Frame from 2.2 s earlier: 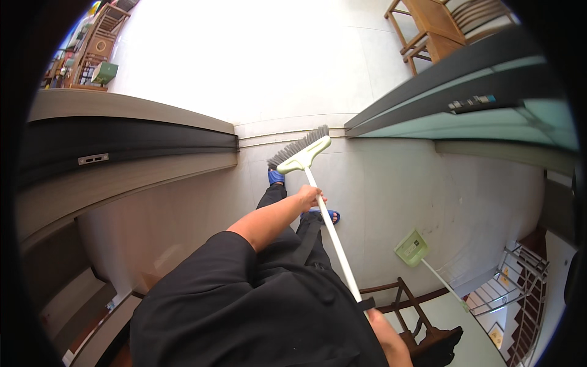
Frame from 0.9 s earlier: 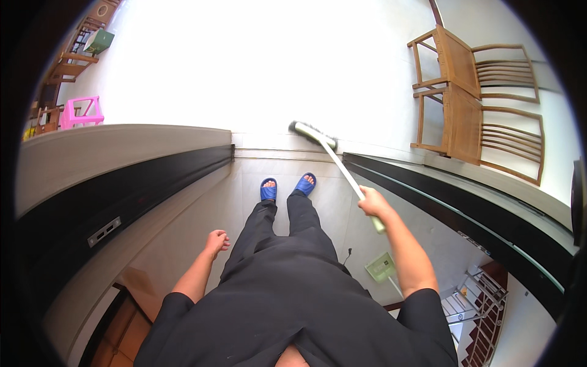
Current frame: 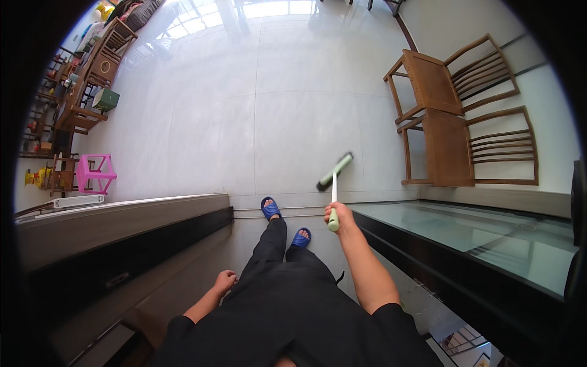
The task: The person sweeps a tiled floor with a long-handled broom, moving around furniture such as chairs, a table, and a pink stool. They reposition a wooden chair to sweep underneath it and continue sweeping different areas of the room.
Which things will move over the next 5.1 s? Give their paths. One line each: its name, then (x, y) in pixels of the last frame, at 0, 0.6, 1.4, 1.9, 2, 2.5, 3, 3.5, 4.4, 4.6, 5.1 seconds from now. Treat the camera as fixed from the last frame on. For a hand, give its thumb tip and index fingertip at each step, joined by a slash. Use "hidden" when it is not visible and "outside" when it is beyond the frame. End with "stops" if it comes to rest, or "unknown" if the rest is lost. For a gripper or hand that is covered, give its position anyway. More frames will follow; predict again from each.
light green long-handled broom: (335, 186) (314, 202) (235, 186) (283, 89) (273, 88) (219, 153) (254, 75) (325, 134) (284, 64) (301, 74) (375, 150)
left hand: (234, 277)/(235, 274) (234, 267)/(234, 269) (243, 259)/(243, 260) (254, 242)/(256, 244) (257, 238)/(258, 241) (252, 231)/(254, 230) (230, 224)/(232, 226) (223, 209)/(223, 211) (221, 180)/(220, 183) (216, 174)/(214, 176) (213, 141)/(213, 143)
right hand: (328, 204)/(328, 207) (317, 212)/(317, 214) (273, 190)/(269, 189) (310, 96)/(309, 96) (307, 91)/(303, 93) (257, 132)/(265, 131) (288, 86)/(295, 88) (339, 187)/(343, 189) (292, 86)/(293, 86) (318, 110)/(318, 108) (364, 164)/(364, 165)

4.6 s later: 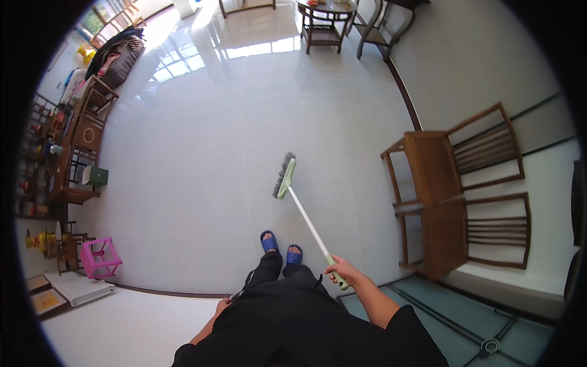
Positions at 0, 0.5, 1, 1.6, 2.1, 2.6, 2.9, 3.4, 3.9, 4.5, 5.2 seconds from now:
light green long-handled broom: (305, 217) (377, 285) (320, 203) (383, 274) (372, 226) (415, 262) (423, 252) (405, 274) (392, 257) (387, 212) (411, 181)
left hand: (235, 303)/(233, 302) (226, 278)/(226, 276) (216, 263)/(215, 261) (217, 255)/(216, 253) (233, 260)/(231, 259) (236, 269)/(234, 269) (224, 276)/(222, 277) (248, 273)/(245, 274) (240, 280)/(236, 282) (244, 286)/(244, 289) (257, 323)/(255, 324)
right hand: (326, 269)/(325, 258) (367, 302)/(367, 302) (316, 245)/(318, 240) (364, 288)/(364, 287) (363, 275)/(366, 268) (395, 295)/(406, 289) (417, 266)/(418, 265) (382, 321)/(390, 315) (378, 267)/(378, 268) (385, 260)/(393, 250) (407, 195)/(409, 195)

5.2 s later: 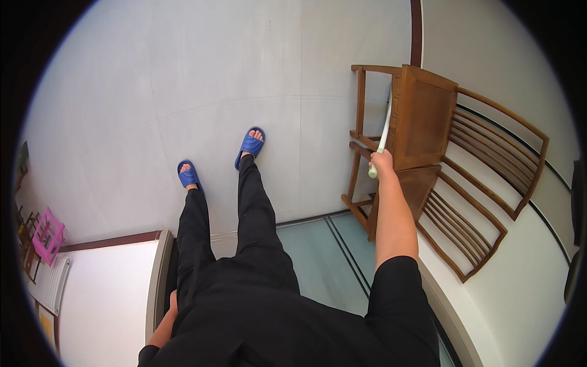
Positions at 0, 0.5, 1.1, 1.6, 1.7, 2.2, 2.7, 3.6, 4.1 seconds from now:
light green long-handled broom: (384, 136) (385, 163) (384, 140) (392, 163) (383, 182) (321, 190) (309, 99) (261, 96) (271, 185)
left hand: (186, 294)/(184, 293) (184, 279)/(183, 279) (187, 286)/(187, 287) (190, 279)/(189, 281) (189, 273)/(188, 275) (187, 269)/(186, 269) (192, 266)/(190, 267) (193, 257)/(191, 257) (203, 252)/(202, 252)
right hand: (372, 155)/(375, 152) (380, 222)/(387, 204) (370, 178)/(375, 170) (390, 235)/(395, 215) (368, 261)/(378, 239) (309, 211)/(311, 212) (303, 151)/(304, 137) (256, 131)/(258, 131) (297, 230)/(297, 227)

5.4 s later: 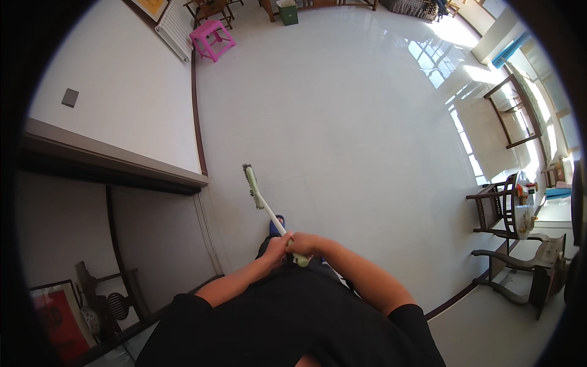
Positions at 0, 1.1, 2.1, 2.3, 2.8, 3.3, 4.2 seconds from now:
light green long-handled broom: (269, 211) (390, 175) (329, 143) (375, 125) (275, 133) (230, 141) (254, 107)
left hand: (291, 230)/(296, 240) (243, 274)/(245, 278) (255, 234)/(257, 238) (260, 222)/(263, 226) (255, 217)/(258, 220) (227, 212)/(231, 216) (223, 184)/(226, 187)
right hand: (288, 252)/(291, 252) (417, 210)/(423, 212) (379, 158)/(384, 158) (413, 151)/(420, 155) (332, 144)/(339, 143) (267, 135)/(269, 135) (304, 105)/(308, 104)

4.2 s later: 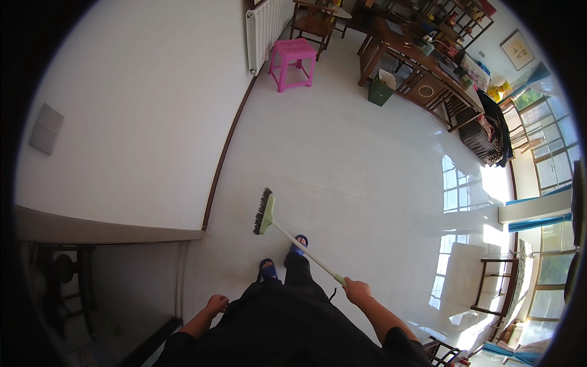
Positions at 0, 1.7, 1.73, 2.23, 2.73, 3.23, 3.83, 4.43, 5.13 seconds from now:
light green long-handled broom: (295, 242) (258, 198) (255, 195) (312, 175) (334, 189) (255, 148) (339, 143) (302, 123) (328, 113)
left hand: (227, 299)/(229, 301) (225, 258)/(228, 261) (223, 257)/(226, 260) (216, 240)/(219, 244) (226, 230)/(228, 235) (225, 237)/(226, 241) (250, 204)/(251, 209) (249, 174)/(248, 180) (231, 147)/(232, 153)
right hand: (344, 286)/(348, 284) (305, 207)/(308, 206) (300, 202)/(303, 201) (350, 202)/(355, 206) (375, 235)/(382, 239) (301, 154)/(303, 155) (375, 170)/(379, 174) (346, 147)/(350, 151) (355, 134)/(359, 140)

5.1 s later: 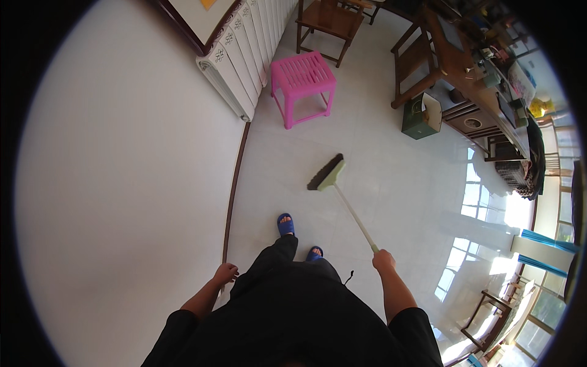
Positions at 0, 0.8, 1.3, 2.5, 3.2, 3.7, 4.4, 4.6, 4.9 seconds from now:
light green long-handled broom: (349, 206) (282, 158) (394, 196) (393, 140) (389, 131) (344, 88) (317, 98) (350, 132) (393, 161)
left hand: (236, 268)/(238, 270) (228, 269)/(226, 271) (262, 203)/(259, 208) (155, 91)/(150, 95) (151, 90)/(142, 86) (147, 95)/(143, 87) (153, 93)/(151, 84) (156, 87)/(154, 79) (164, 88)/(164, 81)
right hand: (375, 254)/(379, 257) (324, 190)/(325, 192) (408, 237)/(407, 239) (391, 181)/(389, 195) (402, 174)/(404, 185) (375, 134)/(376, 140) (351, 129)/(353, 131) (395, 169)/(399, 170) (423, 205)/(425, 209)

